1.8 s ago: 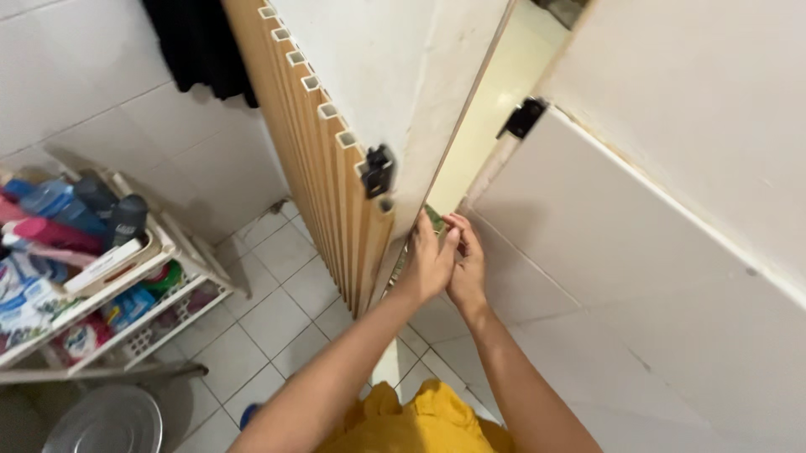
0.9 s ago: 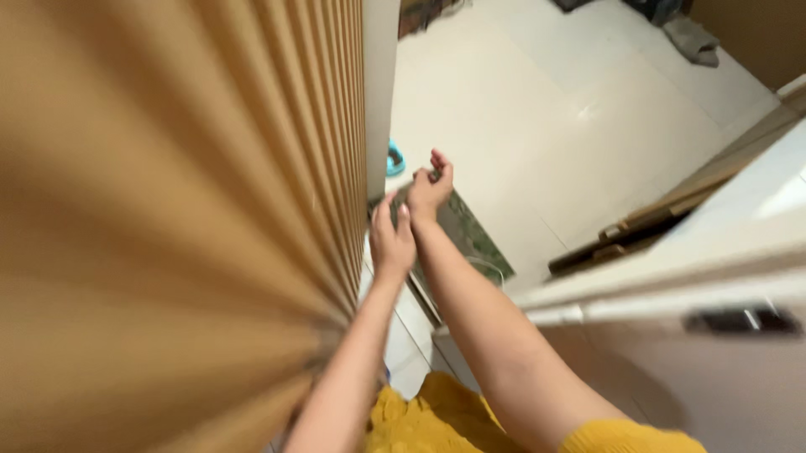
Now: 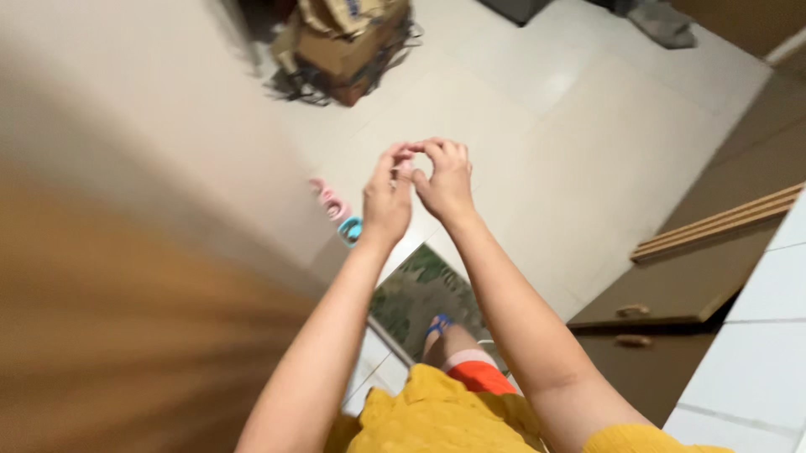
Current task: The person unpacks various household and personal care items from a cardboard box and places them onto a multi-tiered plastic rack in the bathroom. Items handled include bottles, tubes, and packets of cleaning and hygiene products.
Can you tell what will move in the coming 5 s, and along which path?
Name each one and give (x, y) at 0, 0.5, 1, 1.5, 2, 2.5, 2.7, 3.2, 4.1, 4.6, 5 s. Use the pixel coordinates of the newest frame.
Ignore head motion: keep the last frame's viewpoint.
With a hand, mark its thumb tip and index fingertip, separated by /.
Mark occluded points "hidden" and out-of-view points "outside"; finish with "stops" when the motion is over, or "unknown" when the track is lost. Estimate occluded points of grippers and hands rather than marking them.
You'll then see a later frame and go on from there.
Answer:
brown paper bag with blue logo: (346, 15) (346, 15) (346, 15) (346, 15) (346, 15) outside outside outside outside outside outside
left hand: (408, 165)/(405, 147) outside outside outside (343, 1)/(328, 4) outside outside outside outside outside outside
right hand: (418, 170)/(416, 148) (461, 5)/outside outside outside outside outside outside outside outside outside outside

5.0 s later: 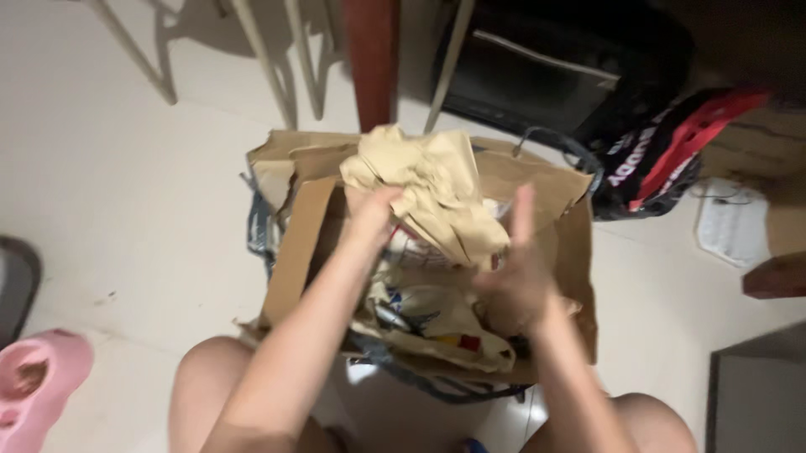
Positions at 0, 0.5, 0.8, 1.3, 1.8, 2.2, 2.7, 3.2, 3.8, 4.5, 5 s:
brown paper bag with blue logo: (428, 191) (542, 211) (494, 250) (494, 250) (494, 250) (494, 250) (494, 250) (494, 250) (494, 250) (494, 250) hidden
open paper grocery bag: (435, 325) (435, 325) (423, 320) (400, 330) (374, 301) (395, 327) (395, 327) (395, 327) (395, 327) (395, 327) hidden
Cream Silk conditioner tube: hidden hidden (388, 322) (395, 306) (421, 276) (389, 292) (369, 301) (359, 289) (409, 274) (339, 230) outside
small green mouthwash bottle: hidden hidden hidden hidden hidden hidden hidden hidden (452, 269) (390, 225) (3, 296)
left hand: (427, 190)/(431, 163) (472, 267)/(452, 232) (400, 354)/(392, 326) (400, 356)/(387, 352) (412, 316)/(392, 256) (393, 305)/(389, 271) (376, 309)/(385, 288) (362, 290)/(367, 278) (410, 243)/(415, 246) (327, 196)/(340, 199) outside
right hand: (475, 236)/(517, 167) (517, 219)/(542, 200) (462, 284)/(463, 279) (417, 330)/(404, 288) (420, 273)/(427, 271) (425, 320)/(415, 316) (403, 320)/(404, 313) (421, 318)/(411, 296) (458, 250)/(456, 241) (380, 214)/(375, 176) outside

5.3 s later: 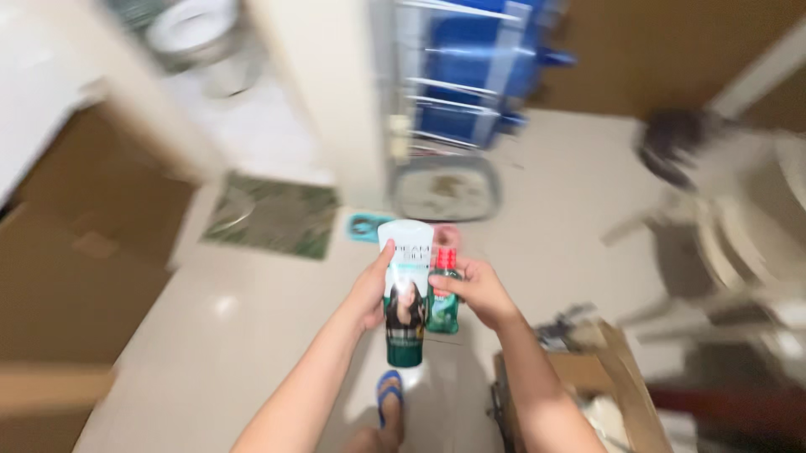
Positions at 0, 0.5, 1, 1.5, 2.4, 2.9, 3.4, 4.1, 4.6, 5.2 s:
Cream Silk conditioner tube: (404, 292) (141, 195) (137, 70) outside outside outside outside outside outside outside
small green mouthwash bottle: (443, 293) (211, 178) (178, 46) outside outside outside outside outside (309, 1) outside
left hand: (391, 242)/(420, 256) (96, 150)/(152, 156) (124, 41)/(144, 47) outside outside outside outside outside outside outside
right hand: (434, 280)/(427, 261) (198, 151)/(199, 148) (174, 15)/(165, 28) outside outside outside outside outside/(279, 2) outside/(322, 7) outside

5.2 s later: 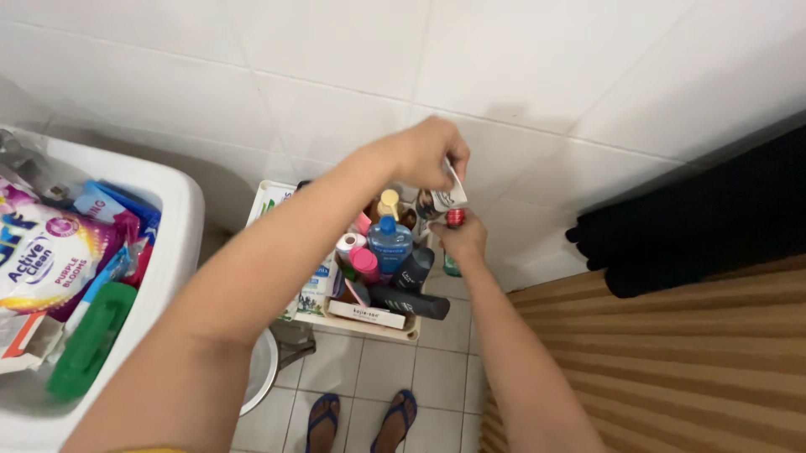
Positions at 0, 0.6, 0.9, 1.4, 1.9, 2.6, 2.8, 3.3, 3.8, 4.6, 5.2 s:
Cream Silk conditioner tube: (443, 193) (431, 193) (421, 219) (419, 225) (417, 214) stops
small green mouthwash bottle: (455, 242) (460, 233) (464, 241) (478, 261) (401, 286) (353, 255) (319, 233) (317, 230) hidden hidden hidden
black deodorant bottle: (411, 302) (411, 302) (411, 302) (411, 302) (379, 293) hidden hidden hidden hidden hidden hidden
left hand: (442, 183)/(453, 178) (430, 170)/(437, 169) (418, 204)/(420, 205) (417, 202)/(421, 201) (351, 279)/(360, 255) (296, 338)/(298, 329) (264, 285)/(265, 273) (254, 228)/(258, 215) (261, 230)/(264, 216) (270, 232)/(270, 217) (323, 248)/(323, 231)
right hand: (430, 223)/(447, 216) (445, 218)/(456, 211) (449, 224)/(459, 218) (473, 241)/(479, 244) (392, 298)/(413, 277) (332, 248)/(350, 236) (296, 231)/(316, 218) (323, 238)/(321, 216) (329, 231)/(321, 206) (332, 243)/(346, 232) (368, 248)/(393, 222)

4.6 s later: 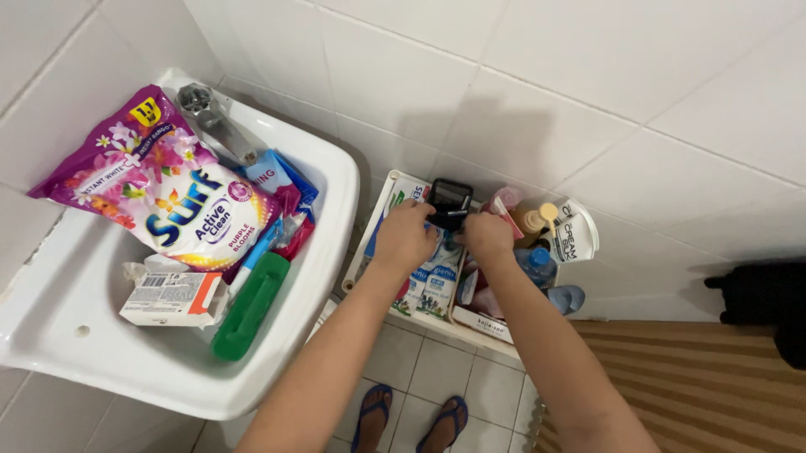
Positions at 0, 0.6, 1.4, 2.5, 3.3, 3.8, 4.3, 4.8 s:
tan folding door: (699, 390) (699, 390) outside (739, 446) outside hidden hidden hidden
left hand: (430, 226)/(431, 210) (488, 252)/(489, 235) outside outside outside outside outside outside
right hand: (459, 243)/(475, 234) (536, 262)/(567, 239) outside outside outside outside outside outside

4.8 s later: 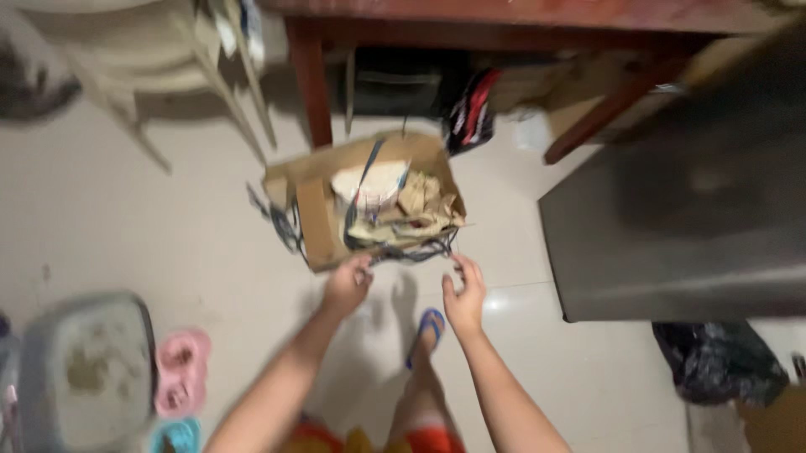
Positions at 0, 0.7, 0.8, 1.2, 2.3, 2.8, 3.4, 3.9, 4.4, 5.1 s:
open paper grocery bag: (390, 233) (393, 231) (393, 231) (402, 214) (402, 214) (402, 214) (402, 214) (402, 214) (402, 214) hidden
white Zim cleaner bottle with yellow cap: hidden (404, 244) (402, 245) (403, 222) (365, 205) (371, 235) (357, 235) (359, 236) (318, 234) (276, 447)
large Colgate Plax mouthwash bottle: hidden hidden hidden (422, 230) (396, 215) (377, 205) (357, 207) (363, 207) (334, 207) (274, 401)
small round pink-red jar: hidden hidden hidden hidden (399, 221) (399, 221) (391, 209) (385, 199) hidden hidden
left hand: (369, 280)/(368, 262) (402, 262)/(400, 263) (406, 266)/(404, 268) (397, 233)/(393, 210) (373, 206)/(359, 191) (380, 211)/(378, 202) (365, 212)/(360, 202) (366, 200)/(362, 194) (315, 228)/(295, 217) outside
right hand: (444, 282)/(451, 261) (409, 254)/(406, 243) (407, 261)/(408, 248) (406, 220)/(409, 218) (405, 208)/(405, 205) (387, 167)/(387, 173) (405, 263)/(398, 260) (392, 204)/(389, 200) (340, 225)/(337, 212) (296, 411)/(271, 402)

